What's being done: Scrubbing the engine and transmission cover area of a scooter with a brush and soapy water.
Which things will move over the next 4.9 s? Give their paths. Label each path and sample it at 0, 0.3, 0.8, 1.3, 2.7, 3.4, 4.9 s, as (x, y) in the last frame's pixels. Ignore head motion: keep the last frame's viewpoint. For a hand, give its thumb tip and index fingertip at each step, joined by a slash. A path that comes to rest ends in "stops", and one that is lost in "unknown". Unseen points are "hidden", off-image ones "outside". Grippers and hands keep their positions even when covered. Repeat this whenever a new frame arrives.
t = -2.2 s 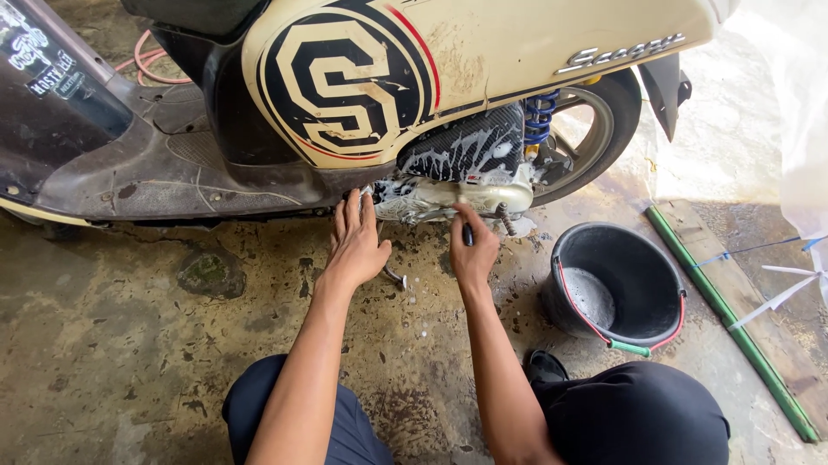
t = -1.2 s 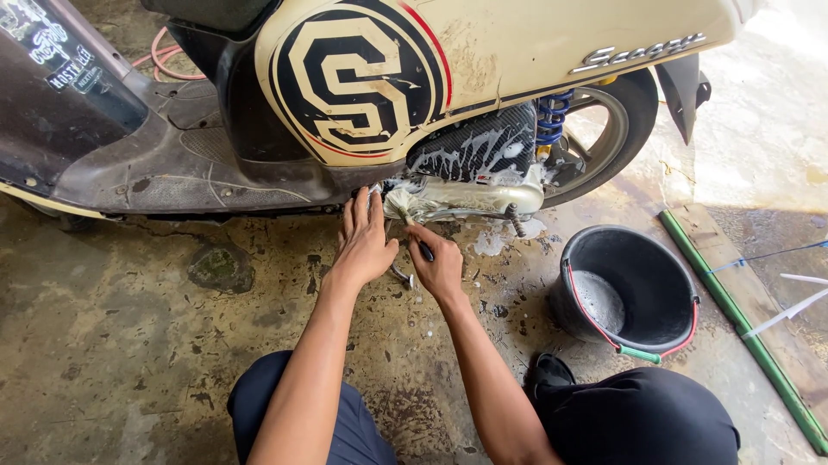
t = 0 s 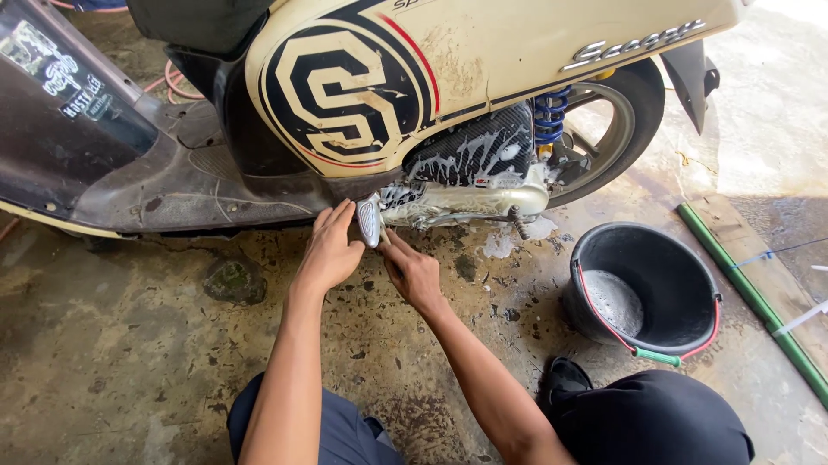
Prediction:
small paintbrush with black-tipped handle: (386, 236) (387, 244) (385, 238) (391, 229) (409, 223) (430, 220) (421, 234)
left hand: (354, 247)/(350, 208) (355, 246)/(351, 205) (357, 242)/(350, 206) (352, 232)/(355, 204) (375, 225)/(365, 202) (394, 249)/(364, 202) (388, 245)/(369, 204)
right hand: (390, 253)/(381, 250) (385, 255)/(380, 252) (386, 254)/(380, 253) (393, 247)/(385, 243) (412, 232)/(402, 222) (429, 226)/(419, 219) (419, 249)/(411, 242)

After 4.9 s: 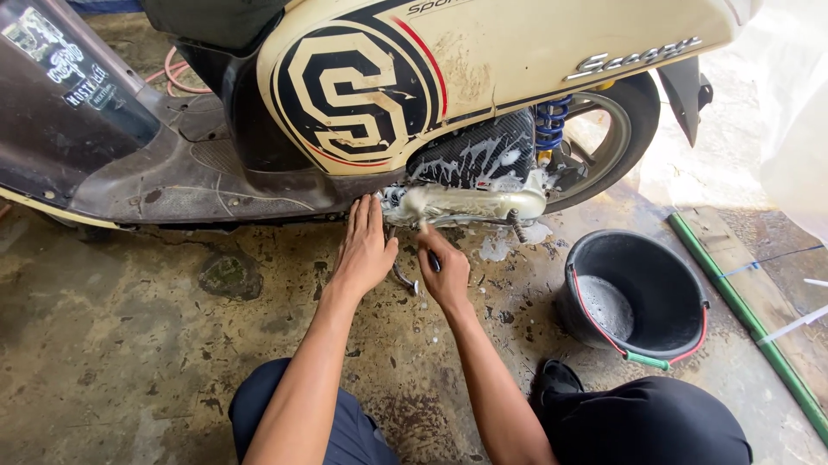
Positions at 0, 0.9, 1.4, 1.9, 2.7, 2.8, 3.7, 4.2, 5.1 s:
small paintbrush with black-tipped handle: (424, 232) (414, 238) (425, 231) (420, 219) (418, 211) (420, 206) (414, 202) (410, 204) (415, 197)
right hand: (422, 247)/(414, 240) (414, 255)/(406, 246) (425, 244)/(414, 235) (422, 231)/(411, 222) (413, 216)/(401, 207) (419, 210)/(407, 204) (415, 220)/(402, 210) stops

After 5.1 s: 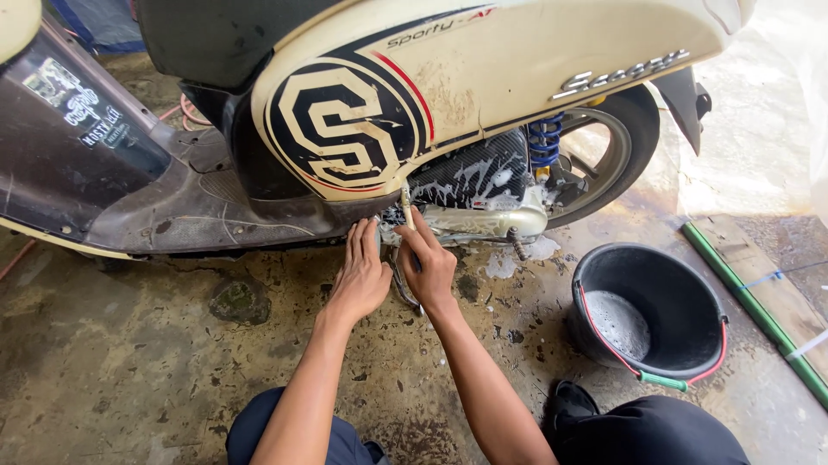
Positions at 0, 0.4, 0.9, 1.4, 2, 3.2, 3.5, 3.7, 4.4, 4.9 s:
small paintbrush with black-tipped handle: (409, 220) (410, 229) (409, 229) (405, 235) (414, 231) (420, 223) (416, 230) (422, 229) (418, 240) (424, 244)
right hand: (408, 240)/(396, 231) (410, 246)/(398, 234) (407, 244)/(393, 237) (405, 245)/(391, 236) (412, 247)/(402, 234) (420, 234)/(407, 224) (420, 238)/(407, 232) (424, 238)/(413, 231) (423, 248)/(408, 241) (422, 250)/(413, 246)

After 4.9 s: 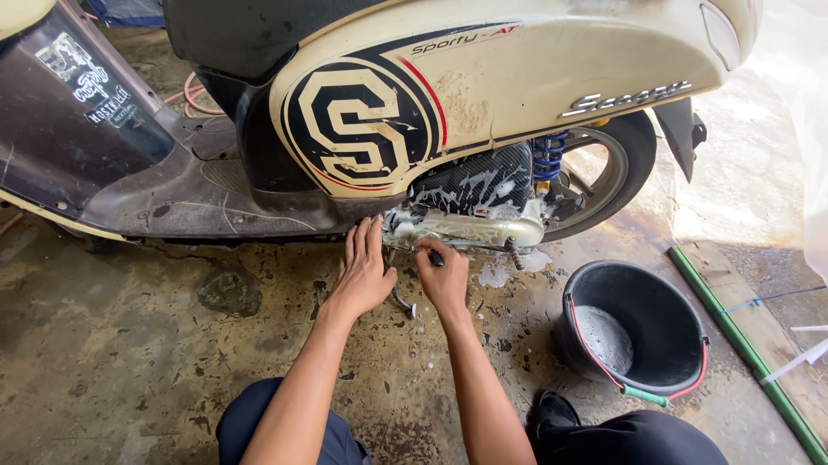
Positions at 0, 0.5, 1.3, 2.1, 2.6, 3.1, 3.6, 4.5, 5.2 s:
small paintbrush with black-tipped handle: (424, 245) (424, 243) (453, 255) (604, 357) (584, 336) (643, 288) (623, 273) (502, 263) (469, 247)
left hand: (390, 271)/(377, 221) (390, 270)/(380, 221) (403, 271)/(400, 224) (553, 341)/(566, 300) (570, 343)/(584, 306) (564, 329)/(574, 289) (532, 327)/(536, 284) (431, 296)/(422, 251) (419, 261)/(401, 231)
right hand: (421, 251)/(413, 247) (425, 252)/(415, 243) (451, 260)/(444, 253) (599, 357)/(595, 351) (580, 341)/(578, 337) (651, 294)/(655, 285) (642, 273)/(648, 267) (508, 267)/(508, 255) (469, 253)/(465, 242)

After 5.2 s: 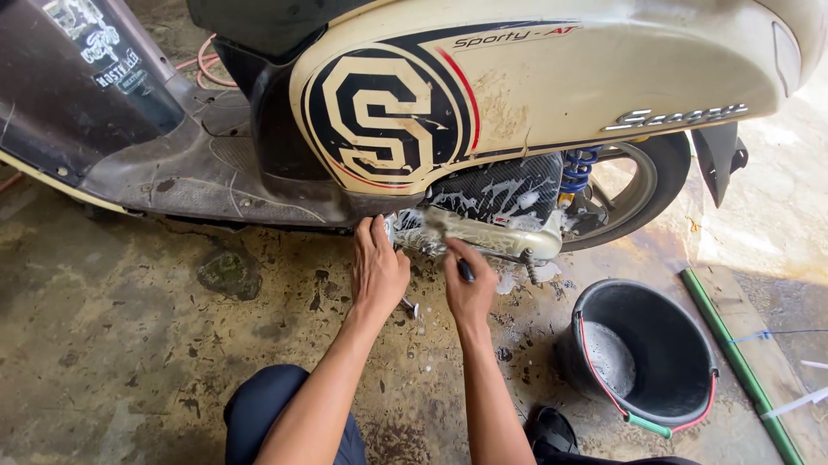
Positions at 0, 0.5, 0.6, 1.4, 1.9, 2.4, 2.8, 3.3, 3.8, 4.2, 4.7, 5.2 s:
small paintbrush with black-tipped handle: (450, 245) (446, 246) (464, 246) (418, 264) (441, 247) (446, 256) (418, 257) (421, 254) (416, 245) (416, 249) (414, 250) (429, 240)
left hand: (396, 255)/(381, 221) (398, 256)/(384, 220) (400, 256)/(384, 221) (398, 259)/(383, 220) (399, 258)/(384, 220) (397, 259)/(383, 218) (396, 266)/(384, 218) (396, 255)/(371, 208) (380, 242)/(372, 207) (390, 244)/(373, 207) stops
right hand: (450, 252)/(446, 240) (448, 254)/(441, 246) (462, 248)/(455, 239) (418, 271)/(414, 253) (443, 251)/(432, 240) (440, 258)/(434, 248) (413, 262)/(407, 251) (415, 258)/(408, 246) (413, 253)/(402, 245) (413, 255)/(402, 245) (408, 252)/(400, 246) (424, 246)/(417, 237)

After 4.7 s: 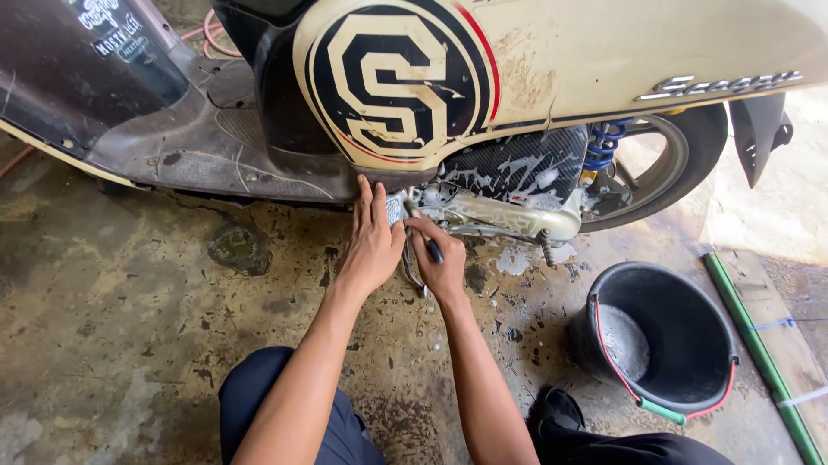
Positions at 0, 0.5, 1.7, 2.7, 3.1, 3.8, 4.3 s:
small paintbrush with black-tipped handle: (422, 229) (437, 218) (439, 213) (453, 205) (447, 208) (452, 221) (454, 236)
right hand: (415, 231)/(406, 224) (432, 225)/(425, 215) (433, 214)/(423, 206) (456, 206)/(446, 200) (445, 208)/(436, 202) (452, 225)/(442, 218) (450, 234)/(444, 227)

